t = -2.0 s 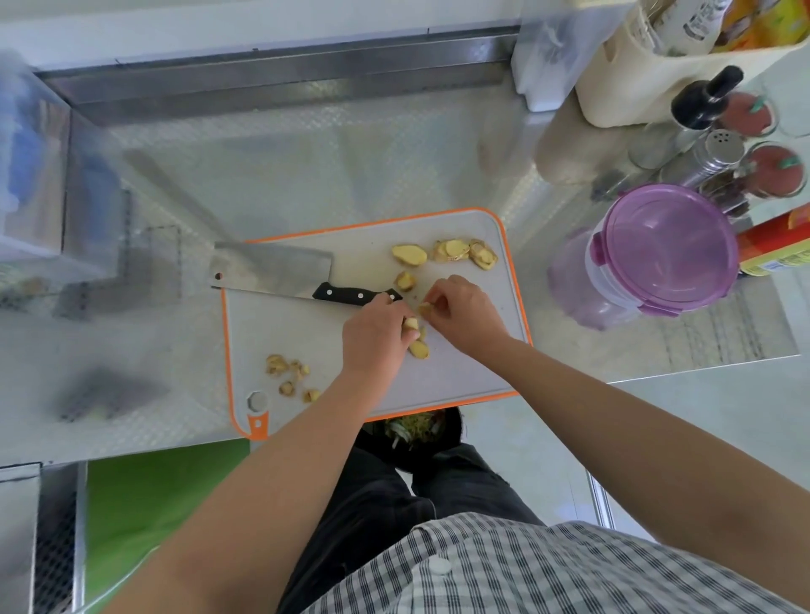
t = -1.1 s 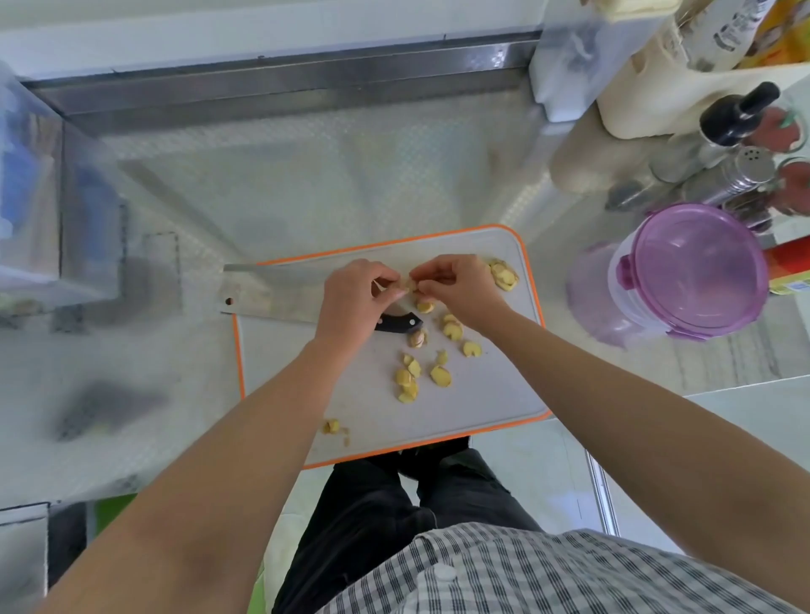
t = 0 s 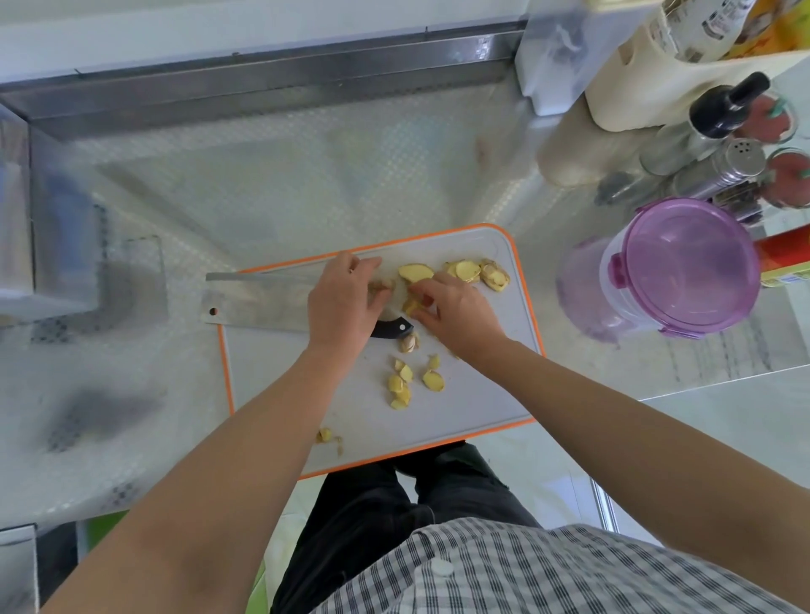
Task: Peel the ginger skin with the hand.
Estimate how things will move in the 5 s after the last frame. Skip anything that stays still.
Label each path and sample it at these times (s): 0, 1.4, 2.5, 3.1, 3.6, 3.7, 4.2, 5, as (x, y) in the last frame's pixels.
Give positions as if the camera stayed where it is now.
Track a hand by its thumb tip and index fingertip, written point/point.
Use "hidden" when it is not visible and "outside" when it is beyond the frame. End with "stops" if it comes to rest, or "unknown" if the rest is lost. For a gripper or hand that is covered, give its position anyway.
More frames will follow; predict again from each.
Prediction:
stack of medium ginger slices: (469, 353) (469, 353) (485, 338) (466, 370) (464, 369) (464, 355) (472, 246) (474, 249)
left hand: (384, 292)/(377, 265) (391, 406)/(396, 383) (446, 358)/(447, 343) (443, 359)/(446, 352) (458, 368)/(451, 360) (459, 354)/(452, 348) (422, 295)/(426, 269) (440, 340)/(437, 323)
right hand: (413, 308)/(413, 291) (434, 382)/(439, 370) (477, 332)/(477, 323) (458, 369)/(464, 355) (459, 373)/(464, 360) (464, 358)/(465, 350) (473, 246)/(476, 241) (463, 349)/(461, 335)

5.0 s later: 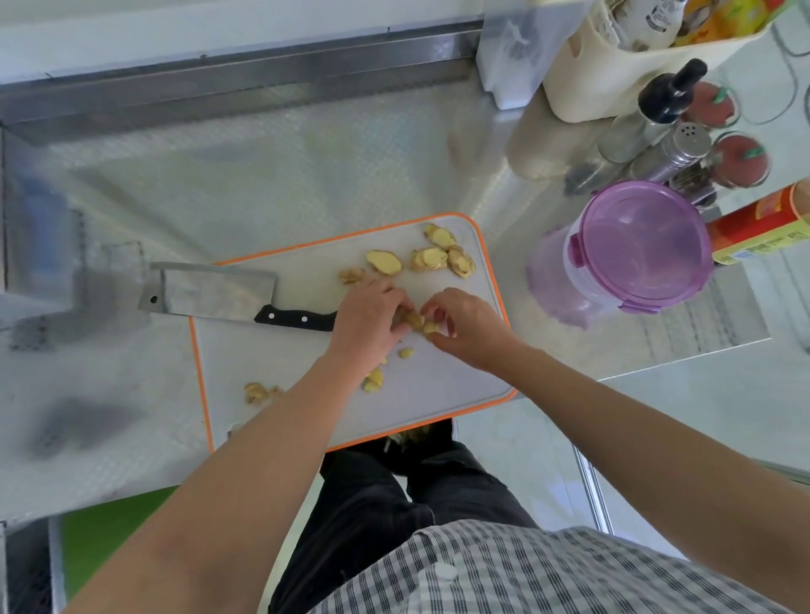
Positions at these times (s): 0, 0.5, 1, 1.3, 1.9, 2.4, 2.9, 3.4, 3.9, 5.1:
stack of small round ginger slices: (429, 327) (425, 312) (433, 308) (436, 302) (434, 285) stops
brown ginger end piece: (379, 334) (379, 334) (379, 334) (379, 334) (379, 334) (379, 334) (386, 339) (404, 328) hidden (417, 323)
left hand: (409, 325)/(406, 308) (417, 316)/(413, 310) (424, 321)/(430, 312) (432, 306)/(434, 303) (398, 297)/(407, 294) (352, 332)/(351, 329) (360, 376)/(360, 354) (364, 360)/(362, 355) (349, 362)/(351, 357) (366, 389)/(363, 367)
right hand: (432, 333)/(429, 319) (436, 318)/(441, 311) (432, 314)/(438, 301) (439, 311)/(442, 302) (432, 286)/(443, 277) (399, 328)/(398, 325) (386, 339)/(386, 328) (403, 333)/(407, 318) (379, 355)/(373, 341) (385, 372)/(381, 356)

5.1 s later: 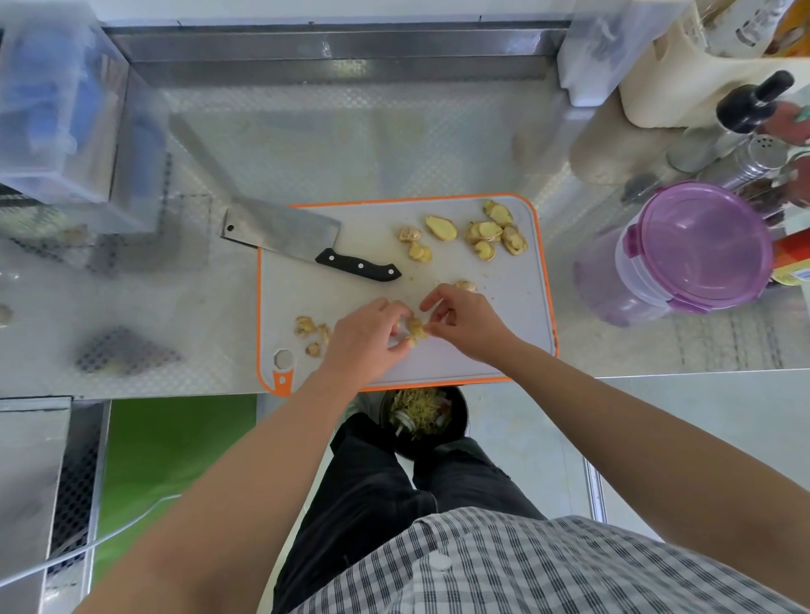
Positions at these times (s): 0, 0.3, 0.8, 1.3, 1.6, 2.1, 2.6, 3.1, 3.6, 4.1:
small yellow ginger slices: hidden hidden hidden (418, 329) (416, 328) (417, 323) (409, 317) (407, 316) (435, 273) (447, 272)
left hand: (407, 339)/(407, 319) (402, 328)/(402, 320) (402, 331)/(408, 332) (387, 326)/(385, 314) (385, 327)/(384, 321) (406, 317)/(408, 316) (399, 316)/(403, 307) (399, 310)/(402, 296) (418, 335)/(413, 316) (406, 343)/(402, 335)
right hand: (426, 328)/(425, 312) (414, 321)/(417, 316) (420, 323)/(419, 320) (427, 319)/(423, 312) (417, 326)/(416, 321) (422, 325)/(424, 318) (416, 323)/(414, 314) (411, 319)/(415, 318) (441, 267)/(442, 264) (420, 336)/(421, 326)

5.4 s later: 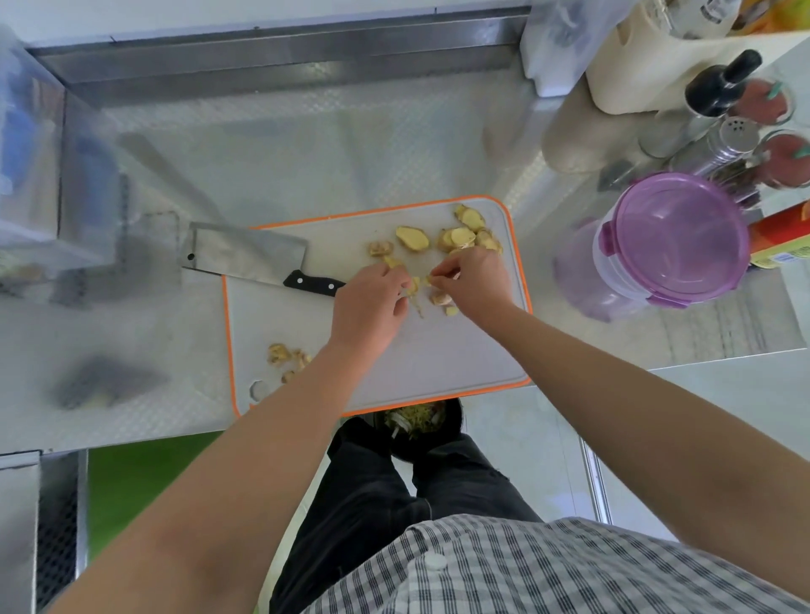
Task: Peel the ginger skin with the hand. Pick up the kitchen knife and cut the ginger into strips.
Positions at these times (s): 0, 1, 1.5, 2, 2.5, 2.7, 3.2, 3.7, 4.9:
cleaver with black handle: (273, 260) (273, 260) (273, 260) (273, 260) (273, 260) (273, 260) (257, 253) (288, 246) (431, 271)
stack of large oval ginger slices: (413, 238) (413, 238) (413, 238) (413, 238) (417, 243) (410, 247) (297, 257) (264, 292) (384, 312)
left hand: (397, 300)/(401, 287) (411, 285)/(406, 279) (405, 281)/(401, 278) (398, 296)/(397, 291) (399, 245)/(417, 217) (408, 250)/(406, 239) (297, 258)/(292, 259) (270, 292)/(263, 287) (383, 308)/(375, 308)
right hand: (436, 278)/(433, 276) (448, 271)/(452, 274) (447, 270)/(442, 273) (437, 296)/(444, 290) (456, 278)/(444, 273) (458, 279)/(447, 274) (340, 286)/(330, 267) (318, 274)/(323, 264) (475, 304)/(494, 312)

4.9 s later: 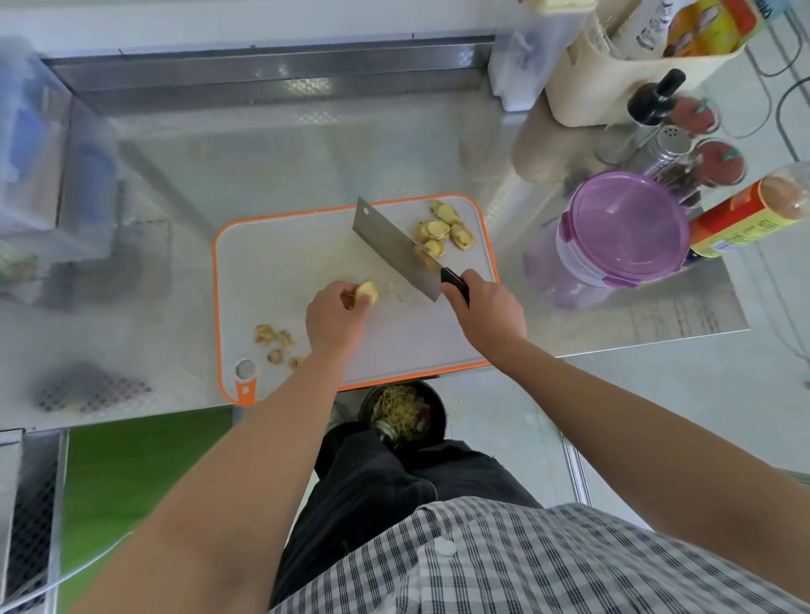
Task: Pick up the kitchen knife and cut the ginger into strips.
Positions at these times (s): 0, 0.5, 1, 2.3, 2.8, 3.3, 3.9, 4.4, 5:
cleaver with black handle: (409, 257) (387, 267) (402, 262) (416, 249) (439, 230) (442, 224) (440, 229) (383, 270) (376, 277)
stack of large oval ginger slices: (366, 294) (355, 294) (370, 305) (368, 317) (367, 316) (367, 316) (367, 316) (365, 319) (372, 314)
left hand: (365, 290)/(358, 293) (356, 288)/(350, 293) (368, 302)/(366, 303) (353, 290)/(353, 285) (358, 225)/(363, 215) (376, 219)/(370, 204) (382, 221)/(377, 209) (378, 331)/(359, 309) (367, 334)/(365, 328)
right hand: (448, 283)/(466, 293) (427, 295)/(444, 302) (436, 299)/(444, 291) (438, 275)/(447, 287) (446, 246)/(442, 256) (451, 239)/(447, 251) (448, 246)/(452, 263) (414, 295)/(427, 302) (402, 305)/(407, 305)

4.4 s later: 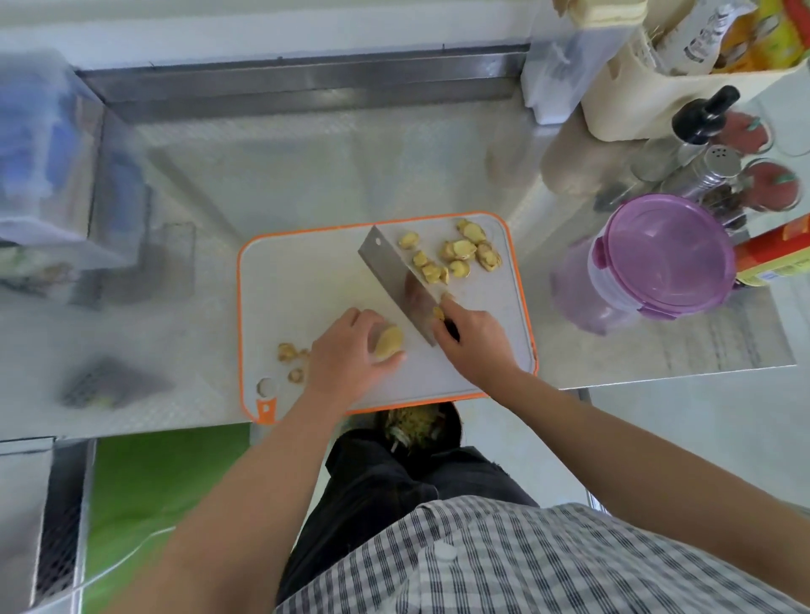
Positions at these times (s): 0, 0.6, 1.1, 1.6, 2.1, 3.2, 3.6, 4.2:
cleaver with black handle: (408, 292) (399, 300) (395, 315) (392, 313) (387, 304) (385, 318) (387, 305) (376, 319)
left hand: (400, 355)/(381, 331) (388, 356)/(387, 350) (388, 355)/(389, 356) (385, 357)/(388, 359) (385, 354)/(390, 358) (385, 358)/(388, 361) (385, 355)/(387, 350) (385, 356)/(390, 348)
right hand: (438, 321)/(452, 329) (426, 331)/(431, 330) (430, 342)/(430, 337) (423, 339)/(423, 329) (415, 335)/(416, 324) (418, 343)/(419, 334) (415, 333)/(420, 327) (412, 346)/(411, 333)

